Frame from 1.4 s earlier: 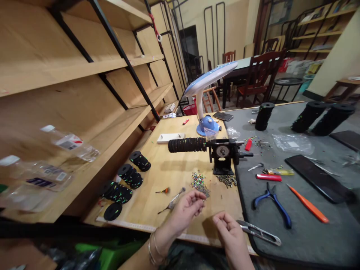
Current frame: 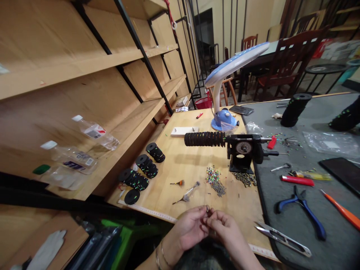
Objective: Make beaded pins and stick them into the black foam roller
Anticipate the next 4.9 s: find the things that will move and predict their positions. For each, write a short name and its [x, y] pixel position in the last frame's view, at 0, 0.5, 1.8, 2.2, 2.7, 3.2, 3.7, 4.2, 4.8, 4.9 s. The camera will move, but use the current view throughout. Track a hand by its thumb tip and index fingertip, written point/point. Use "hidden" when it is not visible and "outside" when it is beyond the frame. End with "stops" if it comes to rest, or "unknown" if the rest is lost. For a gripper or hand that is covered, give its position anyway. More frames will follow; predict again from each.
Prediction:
small dark cylindrical bead: [208, 209] [209, 210] [210, 210] [210, 211] hidden hidden hidden hidden [208, 191] [208, 191]
left hand: [209, 209]/[211, 210] [209, 208]/[210, 210] [209, 208]/[211, 211] [211, 210]/[211, 211] [211, 212]/[209, 213] [203, 203]/[200, 208] [181, 210]/[178, 211] [154, 215]/[151, 218] [185, 229]/[187, 239] [186, 234]/[188, 245]
right hand: [203, 218]/[212, 225] [205, 217]/[213, 225] [207, 218]/[214, 224] [210, 215]/[213, 221] [210, 212]/[213, 222] [207, 217]/[206, 226] [204, 205]/[202, 209] [207, 187]/[202, 187] [219, 207]/[207, 196] [216, 217]/[205, 205]

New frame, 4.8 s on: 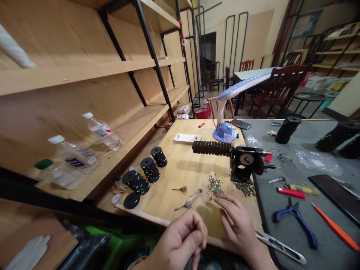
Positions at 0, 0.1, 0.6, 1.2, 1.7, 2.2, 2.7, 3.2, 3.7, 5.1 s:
gray bead bunch with white stem: [197, 194] [197, 194] [197, 194] [200, 191] [204, 200] [207, 235] [211, 237] [207, 237] [204, 233] [204, 235]
left hand: [204, 230]/[202, 240] [203, 234]/[202, 246] [196, 232]/[201, 242] [200, 197]/[201, 192] [208, 202]/[206, 204] [215, 228]/[209, 233] [219, 231]/[212, 239] [217, 233]/[211, 238] [214, 230]/[208, 235] [210, 233]/[209, 237]
right hand: [224, 214]/[214, 202] [224, 223]/[215, 209] [200, 245]/[199, 253] [220, 222]/[218, 233] [223, 221]/[221, 227] [216, 226]/[215, 235] [216, 227]/[216, 237] [215, 228]/[215, 239] [210, 233]/[214, 246] [212, 230]/[214, 241]

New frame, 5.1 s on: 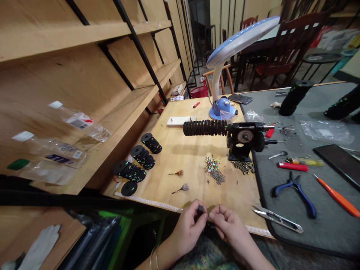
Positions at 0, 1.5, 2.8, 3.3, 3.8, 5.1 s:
left hand: [206, 213]/[206, 216] [209, 214]/[209, 214] [208, 208]/[202, 211] [207, 211]/[203, 213] [205, 221]/[202, 222] [209, 222]/[204, 224]
right hand: [208, 210]/[212, 219] [210, 212]/[214, 217] [212, 208]/[214, 215] [210, 207]/[211, 213] [214, 219]/[212, 223] [214, 223]/[209, 221]

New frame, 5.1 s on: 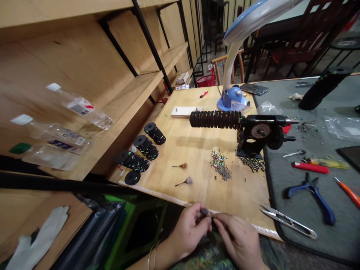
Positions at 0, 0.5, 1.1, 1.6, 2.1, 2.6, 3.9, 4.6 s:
gray bead bunch with white stem: [204, 215] [205, 217] [206, 218] [204, 215] [203, 213] [195, 204] [208, 195] [188, 189]
left hand: [214, 219]/[209, 220] [216, 216]/[210, 221] [218, 219]/[210, 222] [217, 221]/[210, 218] [215, 218]/[212, 218] [204, 203]/[204, 208] [224, 192]/[220, 199] [199, 181]/[193, 188]
right hand: [219, 221]/[214, 218] [217, 220]/[212, 219] [216, 221]/[214, 226] [222, 218]/[218, 222] [221, 219]/[216, 223] [215, 214]/[210, 217] [223, 202]/[222, 208] [216, 185]/[210, 187]

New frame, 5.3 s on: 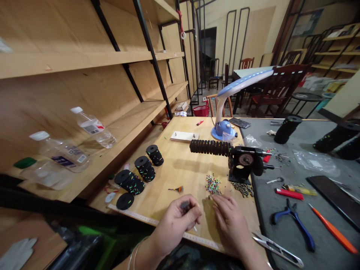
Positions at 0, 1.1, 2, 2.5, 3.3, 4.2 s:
gray bead bunch with white stem: [188, 211] [194, 175] [195, 181] stops
gray bead bunch with dark stem: [183, 205] [183, 205] [184, 205] [196, 216] [203, 227] [205, 227]
left hand: [202, 205]/[197, 217] [192, 178]/[195, 181] [183, 211]/[186, 205] [199, 218]/[197, 220] [209, 229]/[204, 233] [212, 228]/[207, 234]
right hand: [216, 206]/[209, 198] [211, 222]/[209, 229] [211, 222]/[212, 231] [208, 225]/[209, 233] stops

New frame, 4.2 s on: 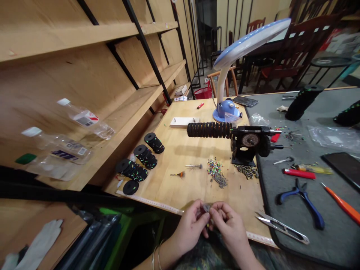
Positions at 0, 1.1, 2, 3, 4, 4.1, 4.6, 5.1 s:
gray bead bunch with dark stem: [206, 209] [197, 204] [200, 207] [201, 211] [196, 208] [195, 209] [166, 200] [176, 219]
left hand: [213, 211]/[209, 216] [208, 206]/[204, 211] [211, 208]/[206, 214] [211, 211]/[208, 218] [212, 211]/[210, 213] [208, 210]/[207, 213] [180, 207]/[179, 209] [199, 226]/[194, 231]
right hand: [211, 208]/[211, 214] [210, 209]/[212, 217] [210, 208]/[211, 212] [218, 200]/[220, 207] [212, 207]/[214, 213] [210, 211]/[211, 220] [211, 189]/[205, 192] [223, 206]/[214, 194]

